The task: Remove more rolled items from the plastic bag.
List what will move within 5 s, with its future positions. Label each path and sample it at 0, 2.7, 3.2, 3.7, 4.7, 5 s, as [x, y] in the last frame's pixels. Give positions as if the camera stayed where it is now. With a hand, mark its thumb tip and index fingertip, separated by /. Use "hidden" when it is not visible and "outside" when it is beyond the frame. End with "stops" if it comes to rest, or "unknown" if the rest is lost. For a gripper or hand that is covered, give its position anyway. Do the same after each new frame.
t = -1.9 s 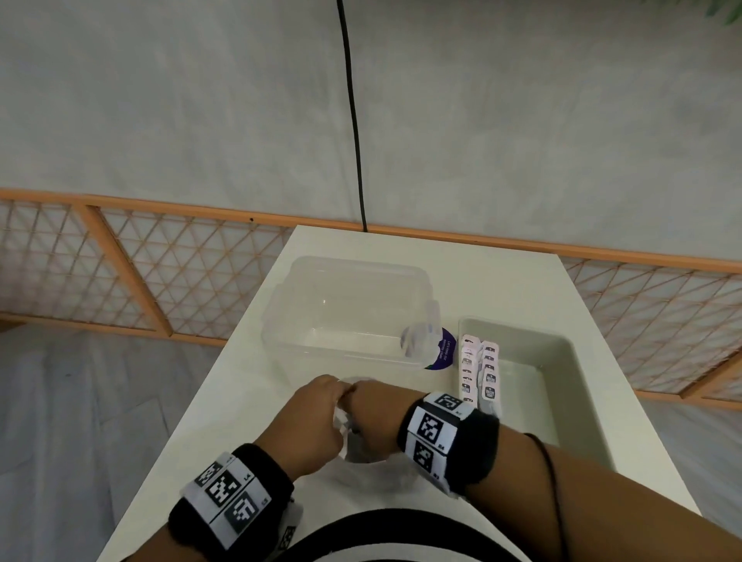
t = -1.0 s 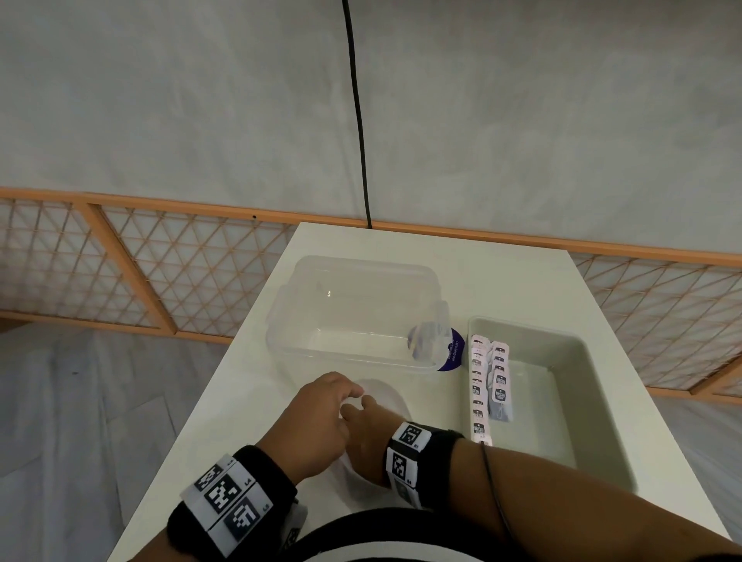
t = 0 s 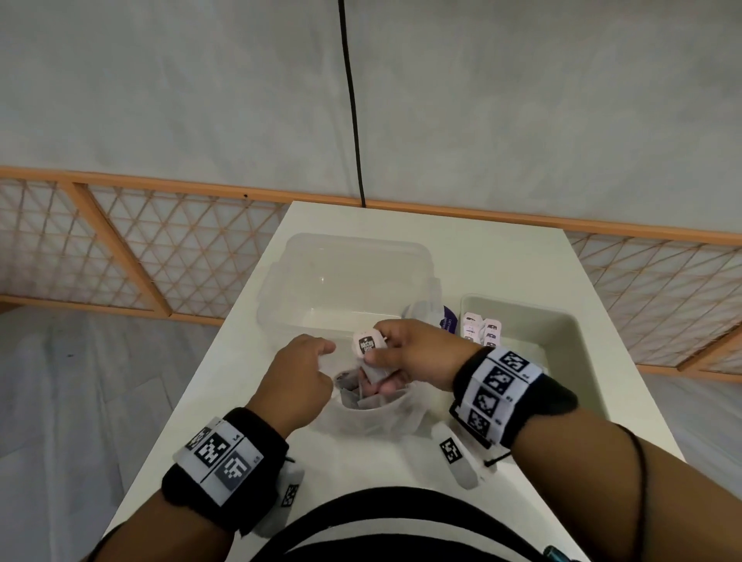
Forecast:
translucent plastic bag: [371, 411] [410, 390] [393, 398] [390, 405] [386, 416] [388, 420]
rolled sachet with pink tag: [372, 352] hidden [502, 389] hidden hidden hidden
left hand: [320, 372]/[333, 340] [421, 315]/[428, 316] [371, 356]/[372, 371] [406, 401]/[397, 368] [406, 418]/[397, 412] [401, 413]/[383, 408]

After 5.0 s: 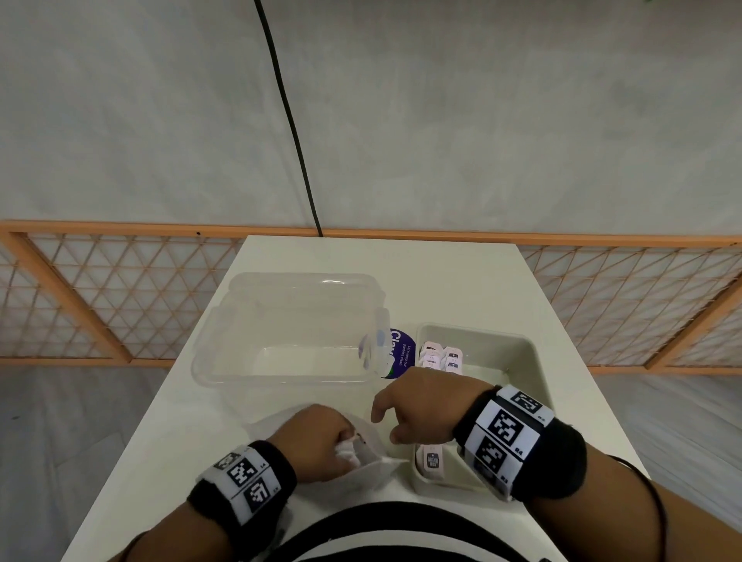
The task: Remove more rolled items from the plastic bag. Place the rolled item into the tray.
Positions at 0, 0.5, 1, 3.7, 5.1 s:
bunch of rolled sachets: [350, 450] [316, 390] [339, 338] [373, 353] [368, 320]
rolled sachet with pink tag: hidden hidden [367, 328] [463, 427] [463, 427]
left hand: [351, 458]/[332, 455] [334, 391]/[326, 378] [345, 324]/[349, 316] [377, 335]/[388, 333] [371, 306]/[375, 307]
right hand: [385, 430]/[366, 410] [368, 410]/[367, 384] [362, 341]/[359, 324] [456, 388]/[459, 388] [408, 321]/[416, 318]

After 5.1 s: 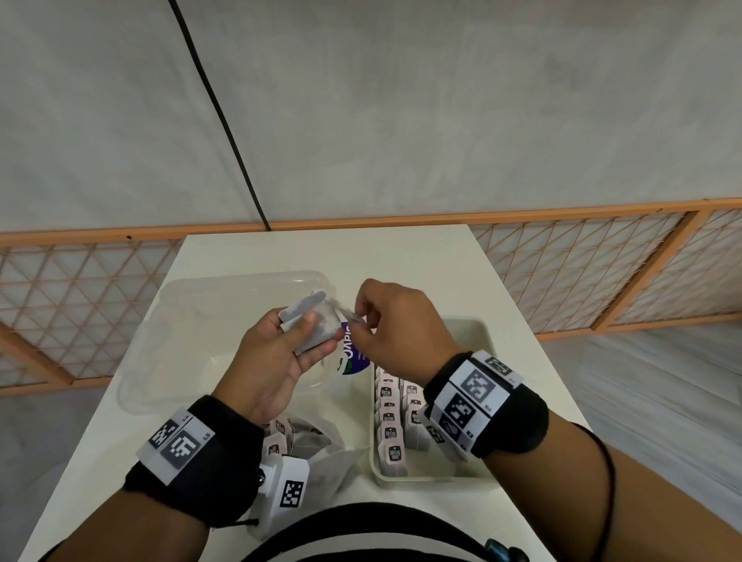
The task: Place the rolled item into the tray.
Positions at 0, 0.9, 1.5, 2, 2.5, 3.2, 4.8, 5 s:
grey-green tray: [435, 406] [435, 406] [435, 406] [435, 406] [435, 406] [442, 394] [424, 380] [424, 380]
bunch of rolled sachets: [311, 323] [318, 331] [331, 347] [330, 346] [343, 356] [373, 381] [361, 346] [355, 349]
rolled sachet with pink tag: [343, 315] [364, 360] [404, 399] [425, 420] [426, 413] stops
left hand: [312, 308]/[318, 308] [335, 335]/[327, 316] [341, 345]/[338, 334] [339, 348]/[339, 334] [346, 356]/[350, 344] [363, 388]/[385, 376] [361, 337]/[371, 335] [363, 334]/[374, 331]
right hand: [352, 320]/[361, 316] [364, 362]/[363, 353] unknown

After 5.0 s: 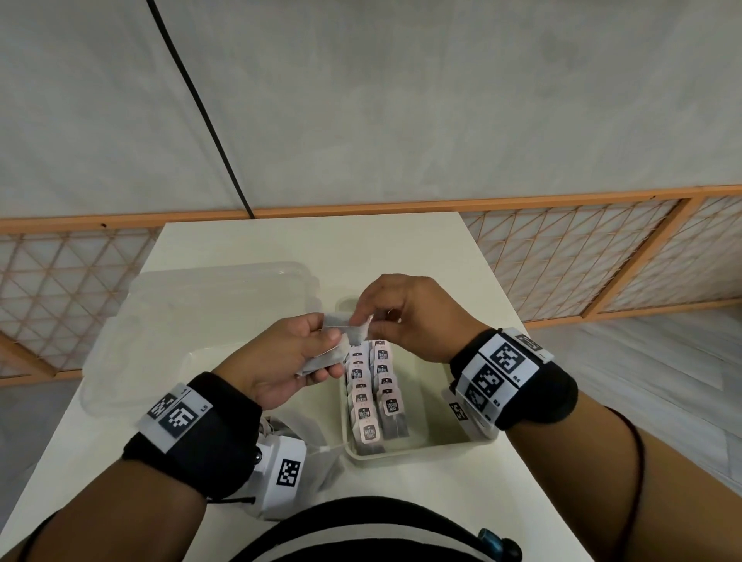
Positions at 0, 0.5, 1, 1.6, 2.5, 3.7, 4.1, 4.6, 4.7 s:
bunch of rolled sachets: [329, 350] [328, 367] [322, 368] [326, 356] [410, 429] [398, 433] stops
rolled sachet with pink tag: [357, 330] [404, 415] [398, 419] [395, 422] hidden hidden hidden hidden hidden
left hand: [343, 330]/[355, 327] [341, 345]/[344, 333] [334, 346]/[337, 333] [324, 373]/[336, 330] [338, 349]/[347, 343] [346, 399]/[365, 395] [342, 402]/[360, 388] [337, 406]/[345, 406] [336, 406]/[348, 400]
right hand: [363, 334]/[351, 319] [420, 404]/[414, 405] [406, 393]/[404, 384] [380, 367]/[372, 360] [418, 413]/[399, 411] [404, 348]/[406, 351] [394, 341]/[393, 347] [394, 327]/[391, 326] [390, 328]/[385, 338]

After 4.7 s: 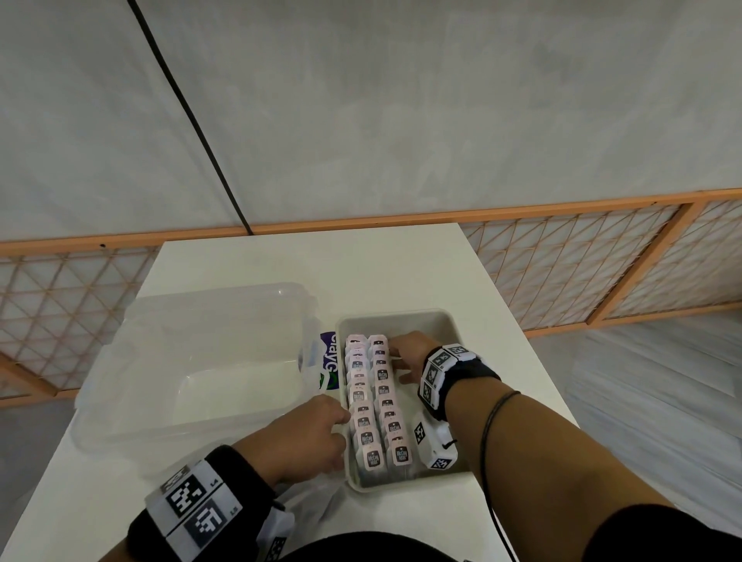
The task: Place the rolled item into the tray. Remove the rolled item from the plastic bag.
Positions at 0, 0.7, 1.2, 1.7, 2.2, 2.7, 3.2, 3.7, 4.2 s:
translucent plastic bag: [311, 504] [311, 504] [219, 543] [242, 537] [254, 523] [295, 485] stops
rolled sachet with pink tag: hidden hidden hidden hidden [222, 496] [275, 392] [346, 344] [343, 325] [382, 369]
rolled sachet with pink tag: hidden hidden hidden hidden [210, 477] [254, 368] [316, 332] [295, 319] [271, 311]
left hand: [335, 435]/[348, 426] [200, 446]/[217, 451] [164, 517]/[145, 557] [194, 536]/[203, 465] [201, 526]/[194, 461] [263, 395]/[280, 377] [316, 338]/[327, 340] [292, 318]/[305, 316] [265, 310]/[279, 303]
right hand: [390, 346]/[386, 357] [293, 371]/[277, 383] [257, 504]/[271, 504] [218, 515]/[230, 485] [214, 487]/[234, 480] [274, 398]/[295, 370] [345, 347]/[356, 337] [350, 331]/[353, 324] [387, 370]/[386, 365]

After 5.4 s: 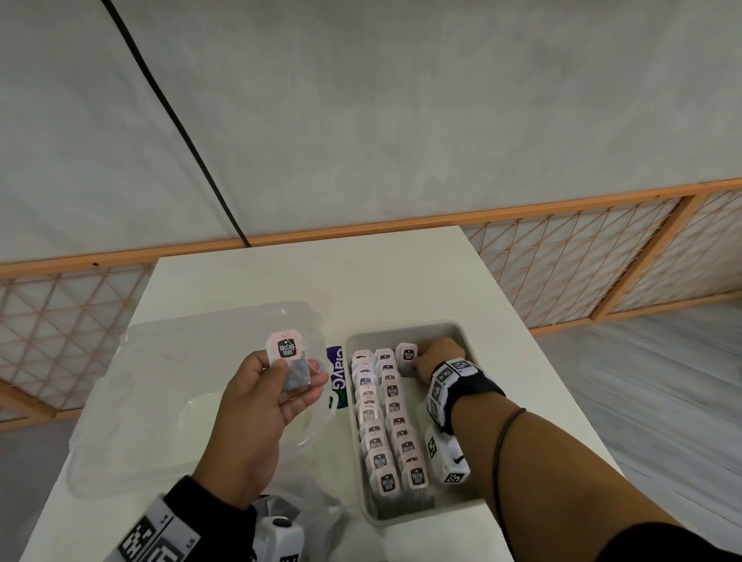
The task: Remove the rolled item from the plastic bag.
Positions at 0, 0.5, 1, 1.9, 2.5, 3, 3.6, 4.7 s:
translucent plastic bag: [304, 516] [304, 516] [304, 516] [304, 516] [304, 516] [304, 516] [304, 516] [261, 546]
rolled sachet with pink tag: [289, 357] [286, 358] [292, 360] [416, 360] [409, 365] [407, 363] [405, 372] [405, 372]
left hand: [280, 357]/[298, 355] [278, 359]/[297, 356] [282, 360]/[300, 360] [335, 384]/[342, 377] [316, 385]/[325, 379] [313, 386]/[322, 382] [185, 483]/[194, 501] outside/[199, 497]
right hand: [421, 357]/[426, 365] [425, 345]/[425, 354] [421, 350]/[426, 357] [422, 365]/[424, 360] [419, 385]/[427, 376] [419, 365]/[426, 367] [404, 374]/[413, 370] [247, 535]/[238, 517]

